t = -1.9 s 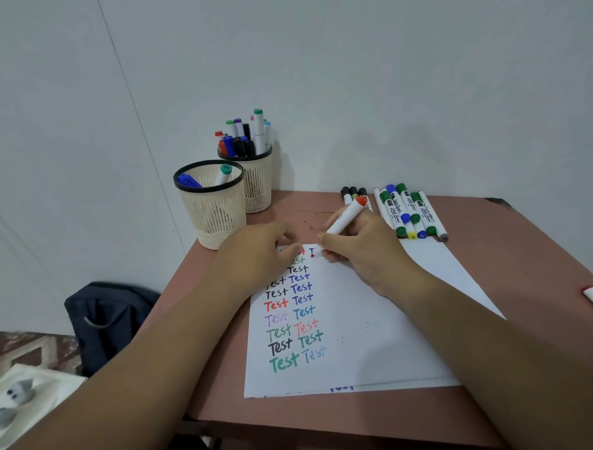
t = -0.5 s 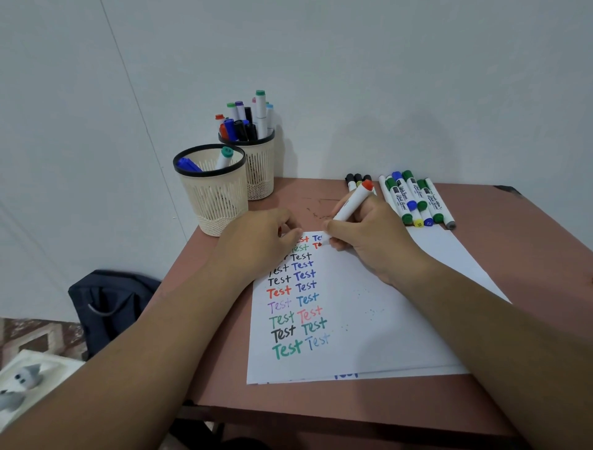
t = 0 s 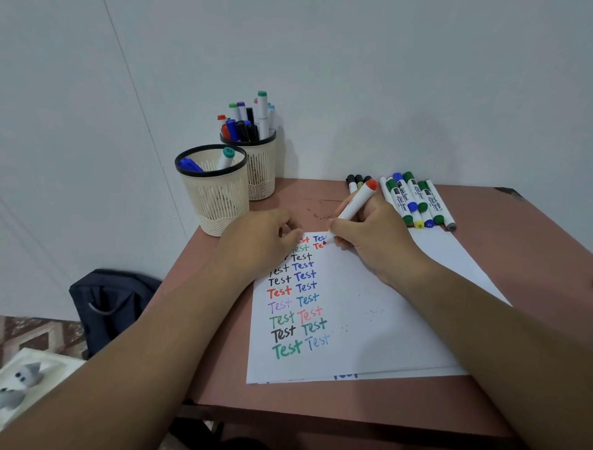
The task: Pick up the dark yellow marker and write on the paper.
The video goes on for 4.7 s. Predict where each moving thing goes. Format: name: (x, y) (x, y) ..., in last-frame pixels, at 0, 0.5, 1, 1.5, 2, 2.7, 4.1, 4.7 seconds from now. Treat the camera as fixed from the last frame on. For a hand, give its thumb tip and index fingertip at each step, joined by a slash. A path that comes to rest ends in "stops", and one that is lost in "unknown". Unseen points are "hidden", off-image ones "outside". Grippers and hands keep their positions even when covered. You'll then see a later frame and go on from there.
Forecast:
white marker with red cap: (352, 207) (359, 204) (356, 205) (360, 201) (338, 212) (335, 215) (241, 116) (224, 154)
white whiteboard marker with black cap: (352, 185) (352, 185) (352, 185) (352, 185) (352, 185) (352, 185) hidden (355, 196)
left hand: (300, 228)/(297, 229) (301, 228)/(297, 230) (301, 229)/(298, 230) (296, 224)/(298, 213) (305, 228)/(315, 217) (301, 226)/(307, 223) (290, 216)/(275, 233) (309, 234)/(290, 242)
right hand: (332, 225)/(338, 217) (338, 220)/(344, 214) (337, 223)/(342, 216) (341, 206)/(343, 198) (329, 218)/(331, 210) (322, 220)/(325, 209) (242, 109)/(234, 75) (352, 221)/(338, 208)

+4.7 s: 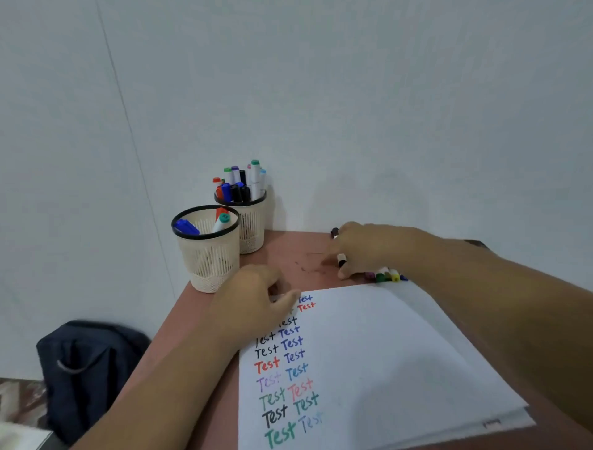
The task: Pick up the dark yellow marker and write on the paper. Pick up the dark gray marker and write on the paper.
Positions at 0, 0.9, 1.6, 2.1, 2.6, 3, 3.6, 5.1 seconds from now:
white whiteboard marker with black cap: (339, 251) (317, 257) (314, 263) (340, 278) (340, 284) (339, 285) (342, 286) (351, 283)
left hand: (297, 291)/(279, 298) (309, 285)/(302, 244) (298, 274)/(302, 266) (286, 281)/(280, 284) (287, 286)/(283, 287) stops
right hand: (338, 275)/(323, 261) (352, 231)/(340, 236) (330, 250)/(323, 253) (322, 280)/(349, 250) (324, 281)/(345, 271) (323, 284)/(344, 273) (325, 284)/(347, 273) (337, 281)/(357, 271)

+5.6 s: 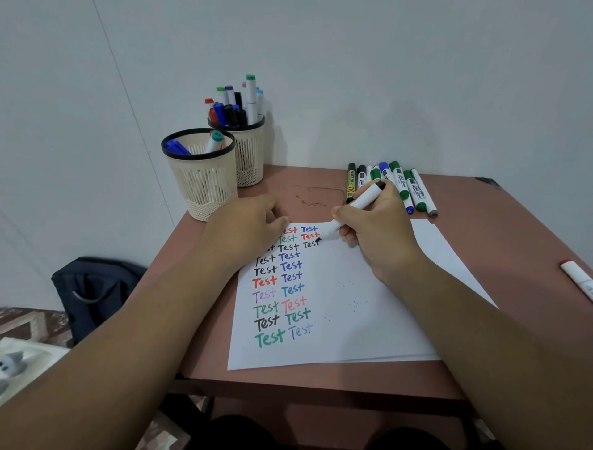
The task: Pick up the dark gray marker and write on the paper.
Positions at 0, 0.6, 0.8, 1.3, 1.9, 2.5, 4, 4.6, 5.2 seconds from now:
white whiteboard marker with black cap: (352, 211) (353, 197) (352, 193) (335, 202) (334, 205) (337, 184) (223, 144) stops
yellow marker with black cap: (351, 183) (351, 183) (351, 183) (351, 183) (351, 183) (351, 183) (349, 196) (333, 163) (304, 177)
left hand: (287, 216)/(281, 218) (272, 215)/(289, 189) (288, 222)/(301, 191) (297, 217)/(309, 179) (289, 216)/(309, 191) (288, 215)/(279, 216) (295, 230)/(286, 218) (289, 217)/(284, 190) (286, 197)/(288, 197)
right hand: (335, 211)/(356, 199) (336, 194)/(363, 185) (340, 190)/(363, 181) (325, 204)/(345, 195) (316, 211)/(339, 203) (339, 197)/(351, 200) (339, 193)/(328, 187) (356, 146)/(347, 141) (325, 156)/(319, 156)

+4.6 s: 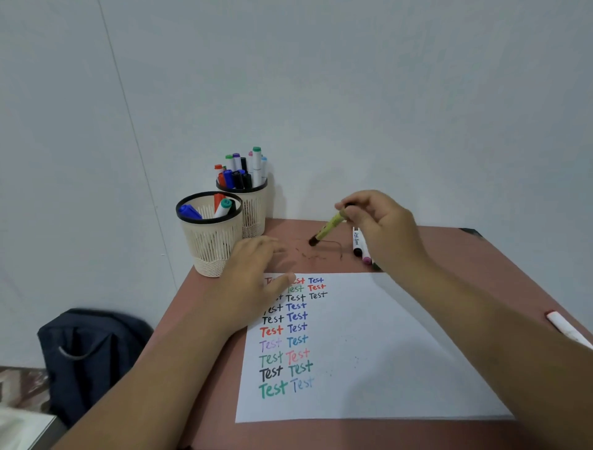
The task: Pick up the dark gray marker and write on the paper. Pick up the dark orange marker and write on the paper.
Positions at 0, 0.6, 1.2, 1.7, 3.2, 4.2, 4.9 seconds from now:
yellow marker with black cap: (332, 224) (306, 238) (349, 246) (351, 263) (350, 264) (357, 261) (356, 261)
left hand: (292, 273)/(286, 246) (290, 255)/(290, 254) (280, 247)/(282, 235) (291, 270)/(290, 267) (293, 274)/(290, 272) stops
right hand: (352, 209)/(343, 205) (326, 222)/(319, 218) (348, 230)/(361, 233) (320, 283)/(333, 273) (320, 284)/(333, 280) (328, 281)/(340, 281) (328, 281)/(339, 280)

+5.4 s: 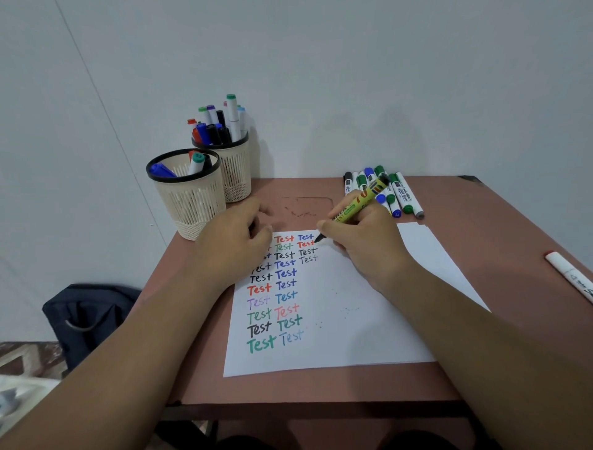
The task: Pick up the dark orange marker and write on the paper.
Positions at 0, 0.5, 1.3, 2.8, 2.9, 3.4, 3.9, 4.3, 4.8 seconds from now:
yellow marker with black cap: (353, 208) (340, 214) (326, 220) (344, 183) (340, 169) (223, 77) (197, 151) stops
left hand: (269, 225)/(274, 215) (278, 239)/(282, 201) (289, 240)/(294, 201) (289, 239)/(278, 233) (290, 238)/(281, 229) (280, 229)/(268, 231) (294, 238)/(277, 233) (298, 244)/(281, 233) (291, 227)/(276, 217)
right hand: (321, 225)/(333, 223) (314, 223)/(323, 214) (306, 228)/(312, 219) (339, 198)/(336, 185) (335, 181)/(346, 122) (226, 87)/(237, 14) (276, 157)/(252, 143) (346, 210)/(345, 207) (337, 180)/(334, 183)

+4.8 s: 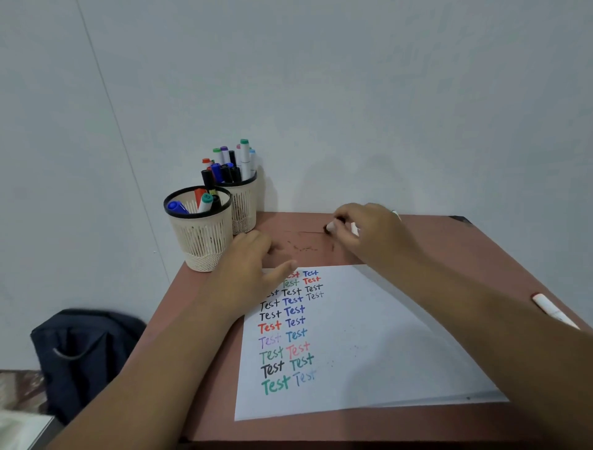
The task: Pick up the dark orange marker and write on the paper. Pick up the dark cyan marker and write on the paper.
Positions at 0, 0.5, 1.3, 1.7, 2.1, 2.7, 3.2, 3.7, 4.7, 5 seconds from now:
white marker with black cap: (347, 227) (305, 242) (308, 245) (348, 262) (342, 278) (342, 277) (347, 278) (350, 276) (355, 272) (356, 272)
left hand: (295, 262)/(281, 252) (294, 258)/(290, 258) (298, 256)/(303, 242) (294, 251)/(289, 260) (290, 265)/(289, 266) stops
right hand: (339, 219)/(336, 221) (342, 217)/(334, 220) (312, 235)/(310, 234) (323, 272)/(338, 252) (315, 284)/(325, 280) (312, 283)/(322, 279) (315, 282)/(326, 281) (322, 284)/(331, 282) (328, 279)/(336, 275) (329, 282)/(339, 280)

